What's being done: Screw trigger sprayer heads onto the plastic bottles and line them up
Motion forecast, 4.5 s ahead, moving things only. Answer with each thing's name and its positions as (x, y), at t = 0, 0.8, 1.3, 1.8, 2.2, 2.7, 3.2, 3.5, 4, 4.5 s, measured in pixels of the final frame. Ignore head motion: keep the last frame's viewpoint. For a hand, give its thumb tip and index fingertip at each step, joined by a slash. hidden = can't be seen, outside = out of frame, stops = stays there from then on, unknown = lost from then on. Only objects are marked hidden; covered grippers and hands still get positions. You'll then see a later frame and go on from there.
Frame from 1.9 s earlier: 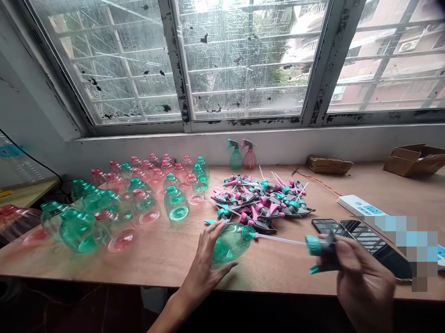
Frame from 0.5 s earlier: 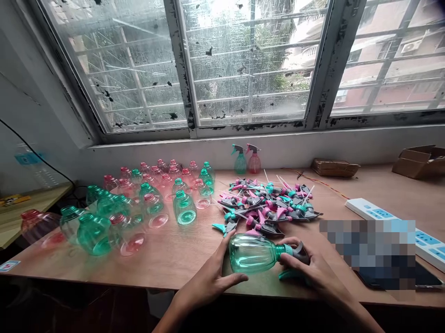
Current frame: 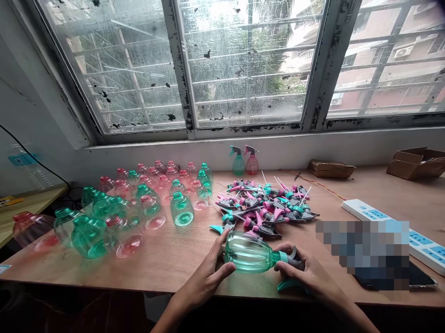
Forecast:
green plastic bottle: (249, 253) (251, 254) (250, 251) (251, 256) (251, 260) (251, 255) (251, 263) (252, 259) (250, 259) (254, 264)
left hand: (235, 264)/(228, 228) (241, 277)/(232, 228) (238, 272)/(236, 232) (235, 278)/(233, 246) (234, 287)/(230, 236) (234, 287)/(238, 245) (237, 299)/(234, 239) (237, 295)/(235, 241) (237, 289)/(231, 234) (237, 285)/(240, 269)
right hand: (276, 262)/(274, 257) (278, 260)/(277, 258) (283, 252)/(275, 252) (282, 246)/(284, 263) (282, 244)/(285, 263) (282, 244)/(285, 262) (282, 246)/(285, 263) (283, 244)/(284, 260) (282, 247)/(281, 263) (286, 241)/(287, 260)

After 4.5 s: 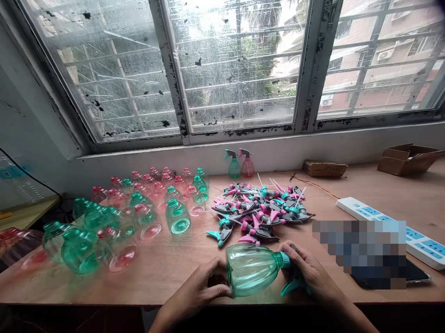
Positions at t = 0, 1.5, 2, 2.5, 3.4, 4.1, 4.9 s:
green plastic bottle: (252, 270) (249, 263) (249, 261) (247, 264) (249, 268) (251, 272) (250, 266)
left hand: (235, 294)/(238, 276) (233, 287)/(230, 242) (231, 285)/(231, 259) (230, 296)/(231, 247) (232, 302)/(228, 241) (236, 312)/(234, 252) (230, 295)/(235, 254)
right hand: (282, 244)/(284, 264) (278, 250)/(281, 267) (278, 249)/(280, 266) (278, 253)/(278, 270) (278, 252)/(279, 269) (279, 255)/(281, 272) (279, 259)/(278, 270)

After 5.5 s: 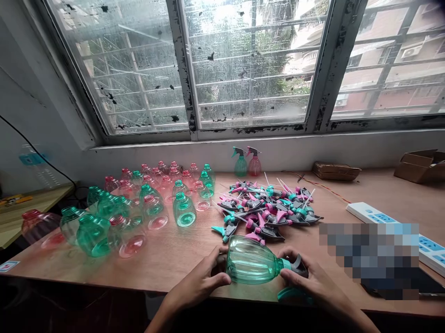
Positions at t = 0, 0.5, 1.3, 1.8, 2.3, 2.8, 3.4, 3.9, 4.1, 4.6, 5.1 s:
green plastic bottle: (252, 261) (253, 266) (253, 267) (253, 269) (254, 272) (253, 273) (253, 277) (251, 274) (252, 276) (252, 272) (251, 271)
left hand: (236, 278)/(242, 255) (230, 257)/(235, 272) (228, 257)/(235, 241) (229, 258)/(238, 261) (229, 263)/(235, 241) (232, 264)/(239, 279) (232, 271)/(238, 246) (230, 264)/(244, 271) (229, 265)/(242, 255) (229, 264)/(240, 249) (228, 263)/(240, 257)
right hand: (280, 269)/(279, 265) (282, 267)/(279, 266) (282, 265)/(280, 266) (283, 266)/(279, 267) (283, 265)/(280, 269) (282, 270)/(278, 264) (282, 268)/(278, 266) (280, 283)/(276, 266) (280, 283)/(275, 265) (280, 279)/(274, 263) (279, 283)/(276, 264)

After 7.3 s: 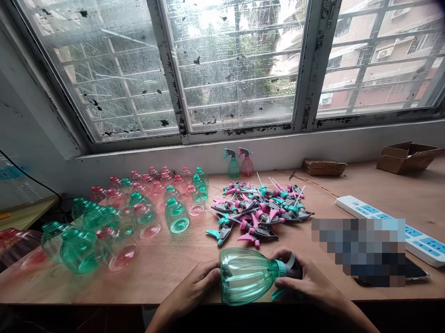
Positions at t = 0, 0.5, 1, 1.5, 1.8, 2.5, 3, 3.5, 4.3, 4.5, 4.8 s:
teal and grey trigger sprayer head: (289, 270) (290, 273) (289, 271) (289, 272) (289, 271) (289, 271) (292, 276) (290, 271) (291, 273) (290, 273) (291, 280)
left hand: (224, 267)/(238, 266) (221, 265)/(232, 255) (221, 265)/(234, 259) (221, 265)/(231, 250) (220, 264)/(233, 258) (221, 266)/(233, 255) (224, 267)/(236, 257) (222, 266)/(233, 255) (221, 266)/(235, 259) stops
right hand: (274, 282)/(271, 265) (275, 281)/(273, 273) (274, 283)/(271, 269) (274, 285)/(271, 267) (273, 284)/(271, 265) (274, 280)/(272, 269) (276, 276)/(278, 284) (274, 282)/(272, 267) (275, 287)/(273, 275) (275, 288)/(272, 272) (276, 285)/(278, 291)

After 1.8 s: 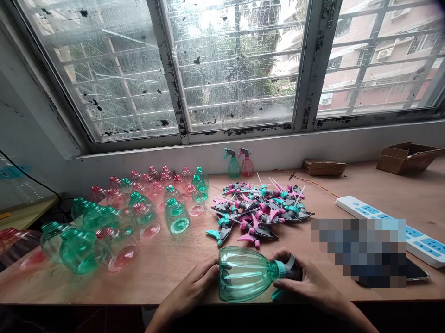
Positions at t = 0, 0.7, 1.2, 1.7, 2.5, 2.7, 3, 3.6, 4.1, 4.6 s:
green plastic bottle: (245, 274) (246, 275) (247, 279) (246, 273) (245, 276) (246, 275) (247, 284) (247, 283) stops
teal and grey trigger sprayer head: (289, 271) (289, 272) (292, 276) (290, 272) (291, 274) (290, 273) (291, 281) (293, 275) (293, 274) (290, 274)
left hand: (220, 264)/(233, 258) (221, 266)/(233, 255) (224, 267)/(235, 257) (222, 266)/(233, 255) (221, 266)/(234, 259) (221, 266)/(234, 259) (222, 272)/(236, 261) (221, 270)/(237, 264) (224, 272)/(237, 264) (220, 270)/(237, 271)
right hand: (273, 284)/(271, 266) (274, 280)/(272, 269) (276, 277)/(278, 284) (274, 283)/(272, 268) (275, 288)/(273, 275) (275, 289)/(272, 273) (276, 286)/(279, 291) (277, 291)/(274, 272) (277, 282)/(279, 278) (274, 289)/(270, 270)

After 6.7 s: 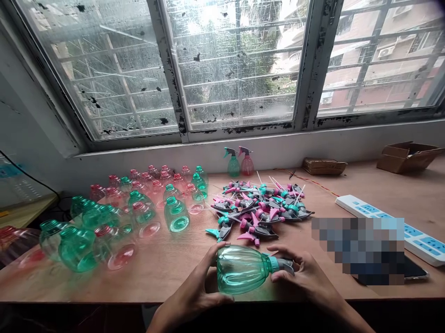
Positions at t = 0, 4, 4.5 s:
green plastic bottle: (243, 269) hidden (256, 167)
teal and grey trigger sprayer head: (283, 265) hidden (258, 152)
left hand: (232, 306)/(229, 245) (236, 284)/(238, 253) (237, 286)/(240, 254)

